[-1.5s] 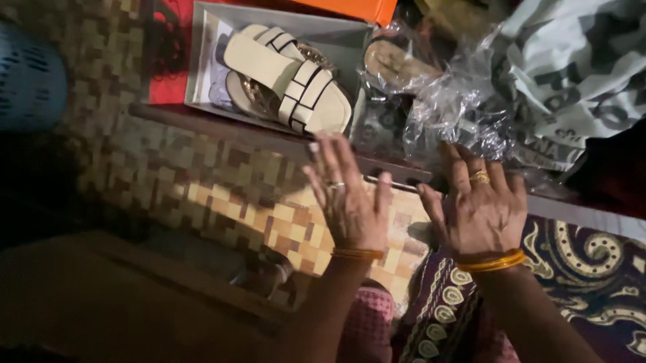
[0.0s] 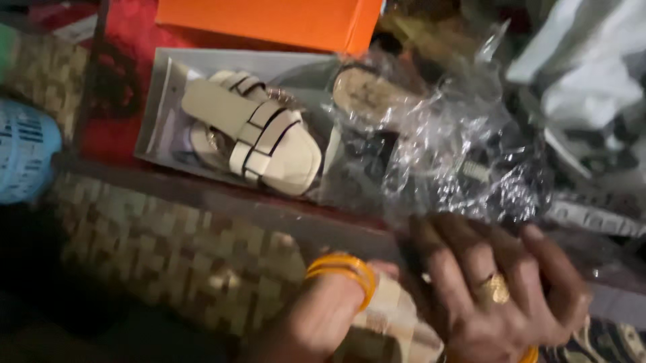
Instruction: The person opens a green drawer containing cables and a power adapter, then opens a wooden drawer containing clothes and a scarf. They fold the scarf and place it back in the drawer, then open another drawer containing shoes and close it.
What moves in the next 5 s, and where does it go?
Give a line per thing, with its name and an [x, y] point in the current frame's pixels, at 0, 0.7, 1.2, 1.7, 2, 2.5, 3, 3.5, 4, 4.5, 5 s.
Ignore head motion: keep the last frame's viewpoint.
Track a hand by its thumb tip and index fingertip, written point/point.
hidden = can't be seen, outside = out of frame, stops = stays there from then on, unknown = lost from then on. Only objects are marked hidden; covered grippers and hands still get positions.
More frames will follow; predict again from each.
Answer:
dark wooden drawer with metal handle: [373, 234] [365, 165] [374, 122] [384, 80] [392, 90] [399, 102] [382, 56] [325, 131] stops
left hand: [317, 136]/[343, 140] [302, 164]/[326, 160] [317, 141]/[351, 151] [360, 152]/[356, 142] [389, 160]/[300, 93] [371, 138]/[211, 98] [382, 116]/[271, 67] [402, 161]/[326, 36] unknown
right hand: [402, 224]/[426, 199] [412, 196]/[407, 172] [455, 171]/[465, 175] [453, 152]/[459, 121] [475, 135]/[434, 69] [490, 184]/[432, 137] [444, 171]/[386, 99] [404, 246]/[376, 92] unknown

